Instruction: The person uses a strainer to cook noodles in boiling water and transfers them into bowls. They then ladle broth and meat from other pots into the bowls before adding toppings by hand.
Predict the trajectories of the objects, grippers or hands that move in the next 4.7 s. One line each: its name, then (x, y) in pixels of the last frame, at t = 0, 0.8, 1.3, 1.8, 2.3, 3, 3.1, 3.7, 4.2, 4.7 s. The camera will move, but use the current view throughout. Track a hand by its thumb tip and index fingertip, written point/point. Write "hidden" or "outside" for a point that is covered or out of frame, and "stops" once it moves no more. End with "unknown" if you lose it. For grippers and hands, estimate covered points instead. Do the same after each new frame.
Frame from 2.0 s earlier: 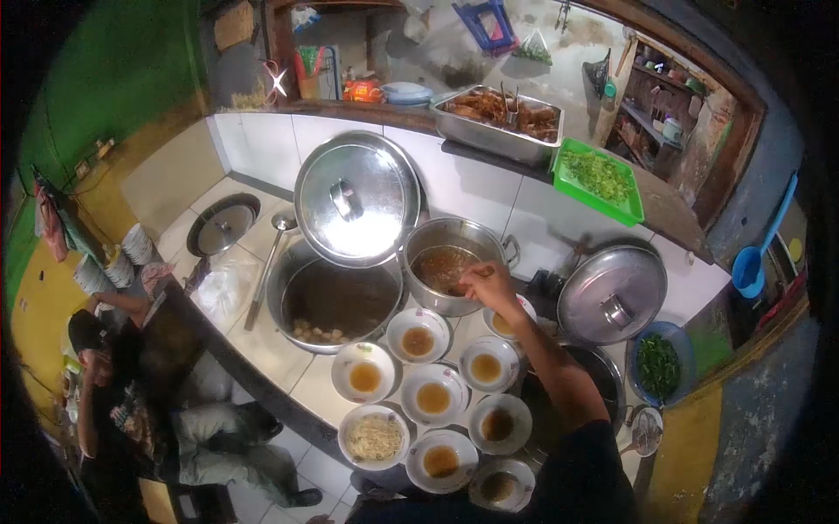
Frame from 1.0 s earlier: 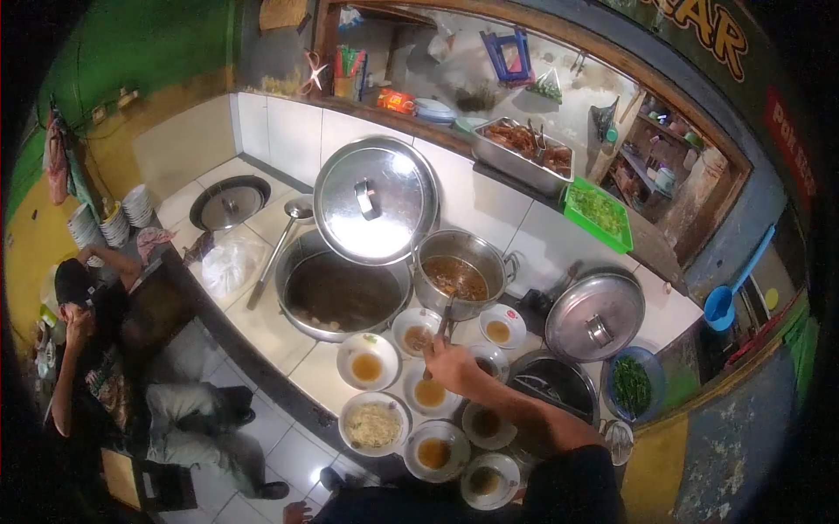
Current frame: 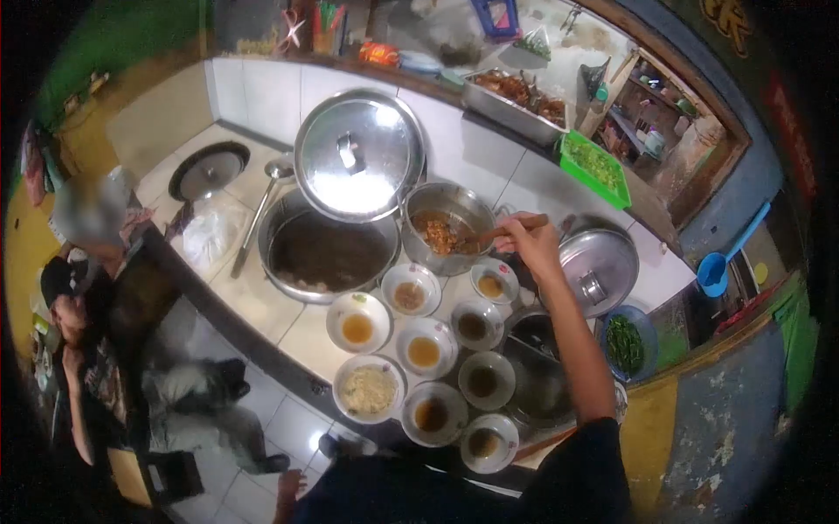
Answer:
small metal ladle with wooden handle: (488, 236) (401, 401) (395, 403) (402, 400) (457, 293) (466, 251) stops
right hand: (509, 222)/(504, 225) (423, 444)/(414, 434) (427, 451)/(420, 446) (431, 448)/(424, 428) (494, 284)/(492, 283) (503, 229)/(501, 227) (534, 201)/(532, 202) (392, 362)/(392, 360) (375, 368)/(376, 367) (372, 366)/(375, 364)

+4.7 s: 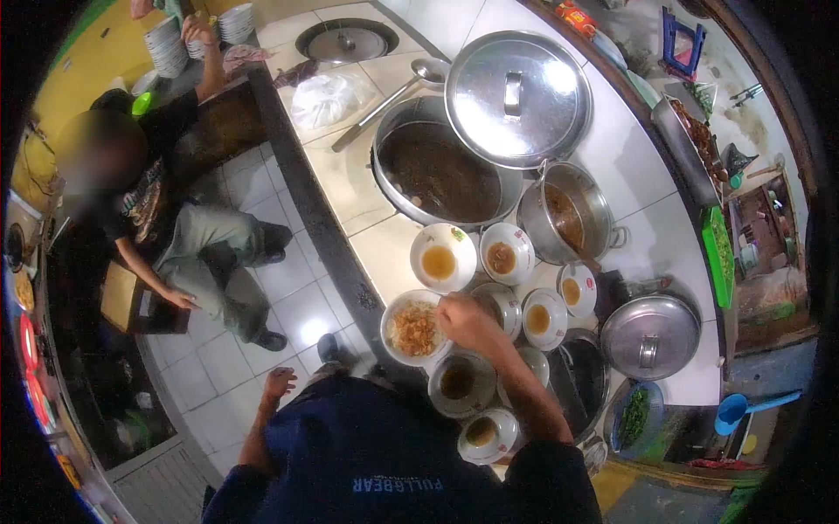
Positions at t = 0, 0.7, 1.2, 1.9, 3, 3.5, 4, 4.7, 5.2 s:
small metal ladle with wooden handle: (581, 252) (581, 252) (581, 252) (581, 252) hidden (574, 234) (566, 223) (589, 237) (600, 250)
left hand: (288, 370)/(293, 371) (283, 365)/(291, 365) (265, 362)/(272, 364) (279, 331)/(282, 334) (289, 342)/(290, 346) (275, 381)/(279, 381) (280, 378)/(285, 379) (293, 376)/(297, 377) (298, 369)/(299, 368)
right hand: (445, 313)/(448, 312) (442, 166)/(443, 166) (421, 45)/(423, 48) (372, 315)/(373, 310) (538, 274)/(546, 266) (596, 233)/(595, 234) (582, 229)/(581, 229) (615, 235)/(612, 235) (625, 257)/(623, 255)

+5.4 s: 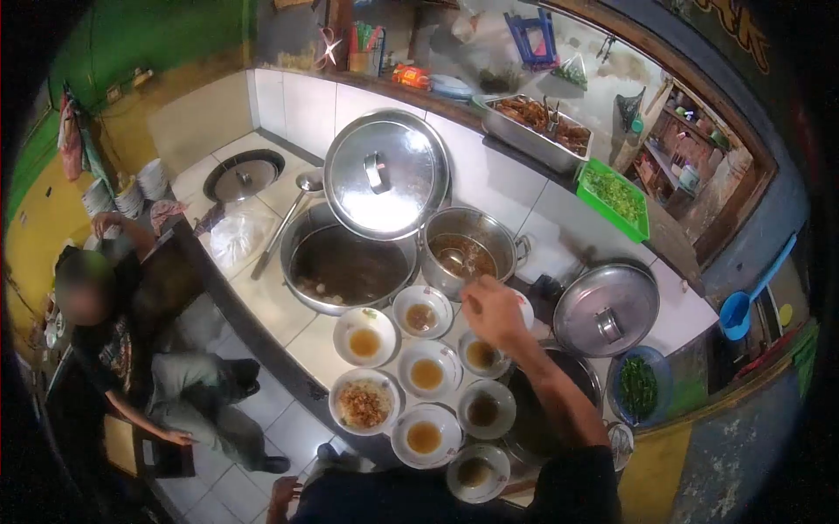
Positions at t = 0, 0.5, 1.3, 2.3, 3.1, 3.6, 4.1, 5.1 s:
small metal ladle with wooden handle: (468, 272) (456, 289) (444, 310) (459, 343) (478, 297) (485, 277) stops
left hand: (288, 477)/(295, 479) (294, 496)/(298, 494) (281, 512)/(285, 508) (282, 509)/(287, 510) unknown
right hand: (470, 302)/(467, 293) (446, 343)/(446, 327) (466, 346)/(462, 342) (511, 343)/(510, 339) unknown

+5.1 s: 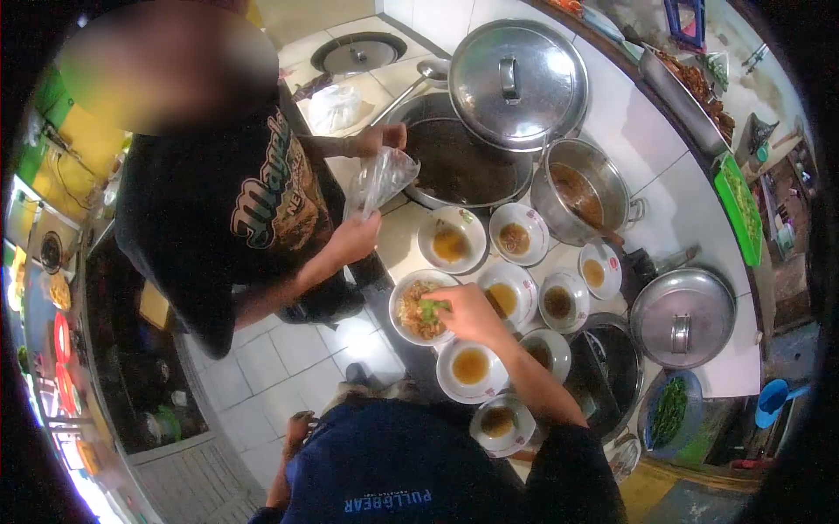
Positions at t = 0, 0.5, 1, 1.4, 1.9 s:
left hand: (309, 410)/(313, 411) (310, 407)/(314, 407) (311, 423)/(313, 420) (315, 437)/(315, 428) (303, 414)/(309, 415)
right hand: (438, 308)/(431, 296) (446, 308)/(445, 302) (451, 222)/(448, 209) (415, 363)/(409, 338) outside/(377, 512)

